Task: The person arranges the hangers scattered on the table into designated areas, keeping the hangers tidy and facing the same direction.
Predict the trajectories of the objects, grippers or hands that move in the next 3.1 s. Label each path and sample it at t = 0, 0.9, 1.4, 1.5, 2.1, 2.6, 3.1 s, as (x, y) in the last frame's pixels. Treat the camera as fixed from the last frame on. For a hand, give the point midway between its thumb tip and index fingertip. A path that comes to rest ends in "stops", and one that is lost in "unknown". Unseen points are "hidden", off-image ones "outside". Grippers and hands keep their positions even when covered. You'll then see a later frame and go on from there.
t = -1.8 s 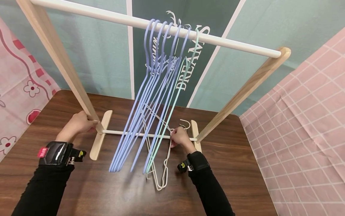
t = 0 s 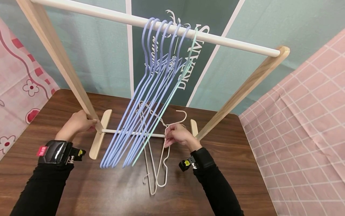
beige plastic hanger: (156, 140) (171, 125) (179, 121) (180, 121) (188, 117) (192, 114) (195, 108)
right hand: (169, 138) (184, 124) (192, 123) (193, 123) (201, 119) (204, 116) (207, 112)

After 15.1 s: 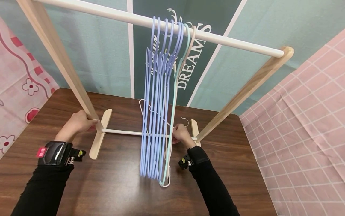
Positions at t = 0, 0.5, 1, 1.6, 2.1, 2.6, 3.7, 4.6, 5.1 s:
white hanger with metal hook: (161, 139) (162, 137) (163, 136) (164, 134) (169, 132) (174, 130) (186, 119) (195, 105) (194, 93)
right hand: (177, 133) (175, 131) (175, 130) (174, 129) (177, 128) (182, 127) (196, 114) (207, 100) (206, 88)

